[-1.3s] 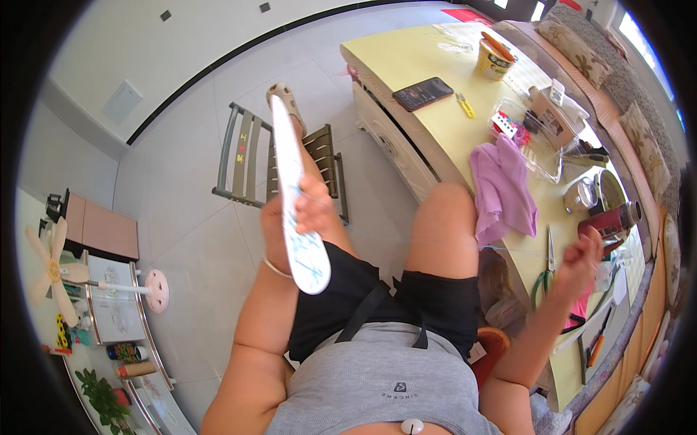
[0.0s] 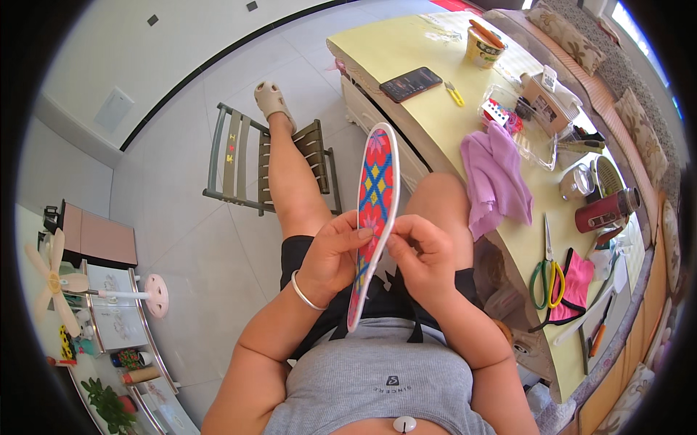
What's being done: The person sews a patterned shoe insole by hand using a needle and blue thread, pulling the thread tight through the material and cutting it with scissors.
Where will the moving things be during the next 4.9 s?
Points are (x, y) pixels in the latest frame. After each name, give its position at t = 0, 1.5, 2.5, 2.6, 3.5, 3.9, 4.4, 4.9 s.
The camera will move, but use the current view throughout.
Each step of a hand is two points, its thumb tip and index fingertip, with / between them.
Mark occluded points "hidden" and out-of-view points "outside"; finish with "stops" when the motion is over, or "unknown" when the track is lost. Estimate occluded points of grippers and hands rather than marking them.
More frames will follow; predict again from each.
patterned shoe insole: (374, 217) (313, 188) (359, 219) (359, 220) (370, 221) (368, 218) (368, 220) (393, 239)
left hand: (364, 229)/(376, 222) (314, 194)/(307, 192) (368, 231)/(364, 220) (369, 232)/(365, 220) (376, 238)/(370, 229) (372, 234)/(367, 224) (373, 234)/(376, 221) (385, 263)/(388, 229)
right hand: (387, 237)/(385, 234) (589, 213)/(582, 207) (404, 234)/(403, 229) (400, 237)/(399, 233) (395, 248)/(395, 236) (392, 245)/(393, 235) (413, 229)/(413, 226) (428, 208)/(425, 211)

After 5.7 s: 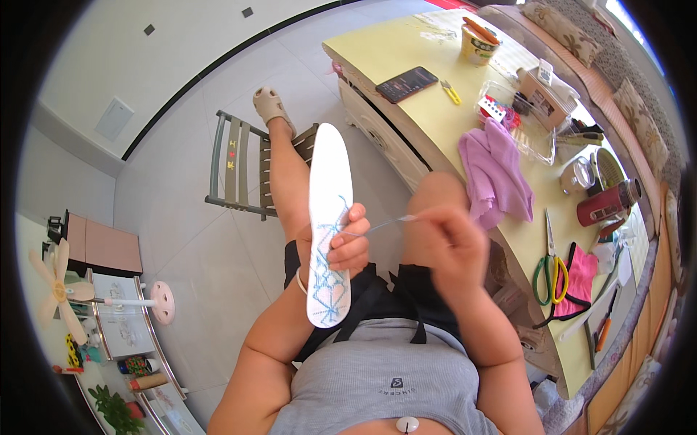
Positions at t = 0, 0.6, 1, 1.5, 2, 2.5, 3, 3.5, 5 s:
patterned shoe insole: (329, 225) (342, 231) (345, 231) (376, 224) (374, 220) (266, 182) (356, 216) (359, 220) (381, 224)
needle with blue thread: (401, 220) (351, 236) (353, 238) (368, 237) (383, 235) (610, 238) (388, 232) (386, 232) hidden
left hand: (321, 219)/(350, 219) (335, 219)/(361, 231) (340, 223)/(362, 234) (376, 239)/(376, 212) (382, 237)/(373, 214) (268, 185)/(259, 183) (364, 226)/(357, 211) (369, 233)/(362, 217) (378, 246)/(377, 220)
right hand: (428, 224)/(427, 215) (363, 240)/(363, 238) (364, 246)/(366, 241) (399, 236)/(394, 235) (405, 238)/(402, 233) (644, 249)/(643, 250) (409, 238)/(404, 231) (403, 238)/(400, 233) (400, 239)/(394, 242)

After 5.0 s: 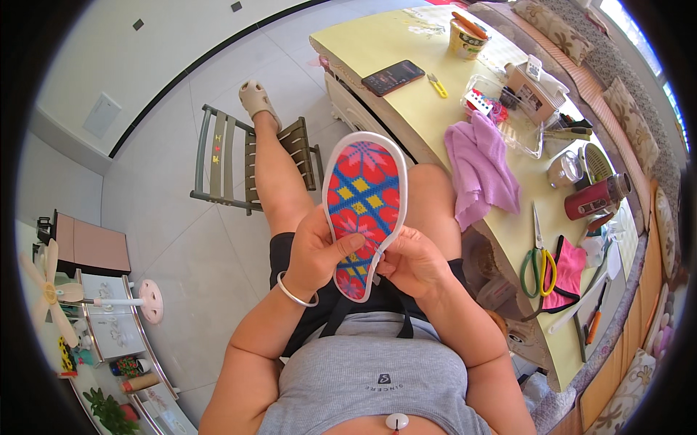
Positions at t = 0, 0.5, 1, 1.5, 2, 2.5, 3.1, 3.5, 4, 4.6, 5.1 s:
patterned shoe insole: (363, 215) (274, 190) (311, 219) (322, 225) (325, 224) (332, 229) (330, 228) (355, 217) (364, 222) (357, 216) (310, 181)
needle with blue thread: hidden (514, 206) (386, 214) (324, 236) (326, 236) (340, 239) (331, 245) (368, 235) (370, 232) (371, 229) (560, 198)
left hand: (361, 238)/(359, 212) (271, 196)/(277, 186) (298, 212)/(321, 219) (304, 221)/(333, 232) (317, 223)/(336, 229) (326, 220)/(342, 237) (322, 223)/(339, 240) (345, 224)/(356, 215) (368, 243)/(367, 213) (366, 231)/(366, 221) (313, 195)/(310, 190)
right hand: (383, 230)/(376, 234) (547, 198)/(544, 190) (401, 223)/(401, 214) (337, 245)/(340, 240) (341, 244)/(342, 239) (351, 246)/(350, 239) (343, 255)/(345, 247) (372, 236)/(369, 233) (389, 232)/(385, 231) (390, 231)/(388, 222) (600, 192)/(597, 187)

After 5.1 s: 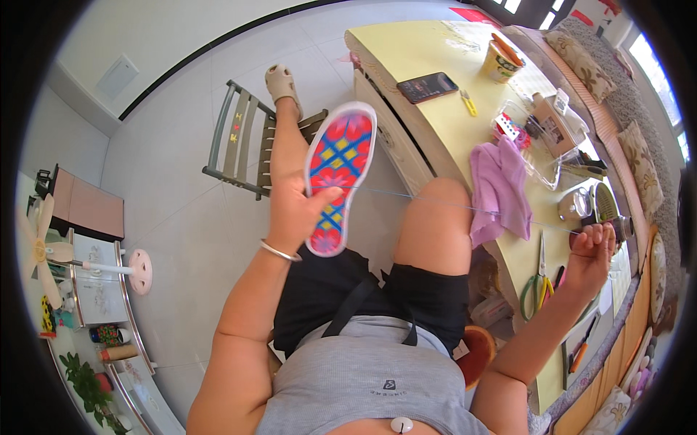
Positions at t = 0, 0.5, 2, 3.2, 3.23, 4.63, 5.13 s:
patterned shoe insole: (338, 177) (392, 271) (398, 284) (361, 209) (364, 210) (380, 220) (378, 219)
needle with blue thread: (571, 231) (445, 242) (489, 241) (402, 234) (398, 235) (388, 234) (484, 249)
left hand: (339, 191)/(336, 186) (379, 255)/(388, 244) (393, 276)/(400, 267) (369, 220)/(366, 209) (370, 221)/(368, 210) (383, 239)/(381, 226) (383, 239)/(382, 217)
right hand: (608, 231)/(605, 225) (462, 226)/(456, 220) (523, 218)/(517, 214) (419, 242)/(420, 237) (416, 242)/(417, 238) (397, 245)/(400, 240) (412, 237)/(417, 232)

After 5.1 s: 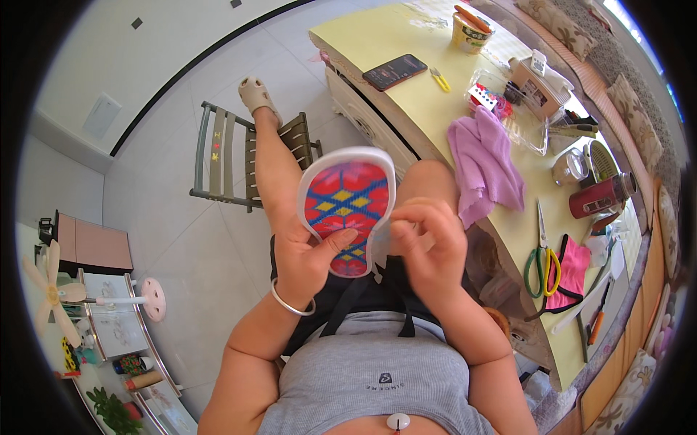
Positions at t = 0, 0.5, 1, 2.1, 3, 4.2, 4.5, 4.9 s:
patterned shoe insole: (347, 215) (375, 247) (232, 176) (329, 227) (367, 222) (294, 190) (339, 213) (341, 215)
needle with blue thread: (473, 230) (534, 229) (567, 228) (335, 242) hidden (587, 231) (381, 227) (372, 229)
left hand: (356, 235)/(351, 213) (368, 259)/(374, 233) (237, 171)/(245, 162) (314, 221)/(353, 226) (373, 238)/(370, 211) (301, 190)/(298, 183) (350, 224)/(346, 211) (354, 231)/(350, 217)
right hand: (387, 229)/(392, 223) (398, 214)/(397, 217) (595, 233)/(596, 227) (349, 246)/(347, 242) (391, 235)/(388, 235) (611, 225)/(611, 217) (404, 234)/(403, 228) (387, 237)/(386, 231)

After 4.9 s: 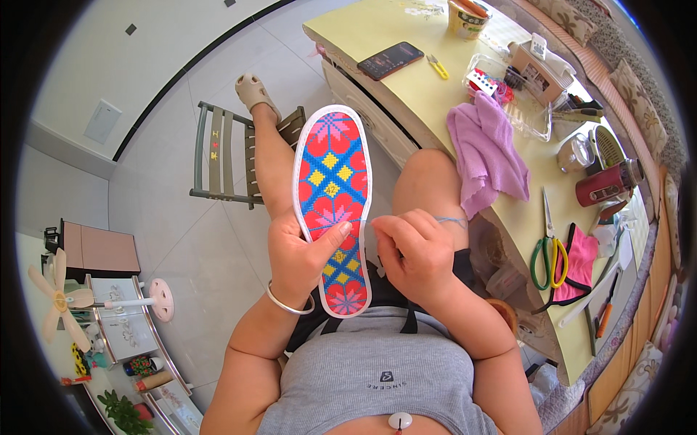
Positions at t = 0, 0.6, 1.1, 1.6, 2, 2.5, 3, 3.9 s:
patterned shoe insole: (334, 209) (345, 211) (345, 208) (357, 217) (372, 250) (240, 175) (357, 204) (359, 202)
needle with blue thread: (367, 223) (365, 225) (367, 221) (384, 215) (394, 211) (579, 233) (388, 228) (390, 225)
left hand: (348, 226)/(343, 211) (355, 232)/(348, 218) (353, 225)/(351, 213) (355, 234)/(357, 215) (361, 255)/(368, 231) (235, 167)/(241, 157) (334, 196)/(356, 192) (360, 218)/(377, 203)
right hand: (383, 230)/(381, 225) (376, 234)/(375, 228) (391, 235)/(396, 238) (398, 219)/(395, 214) (406, 195)/(404, 196) (595, 230)/(597, 229) (392, 231)/(394, 224) (396, 238)/(392, 227)

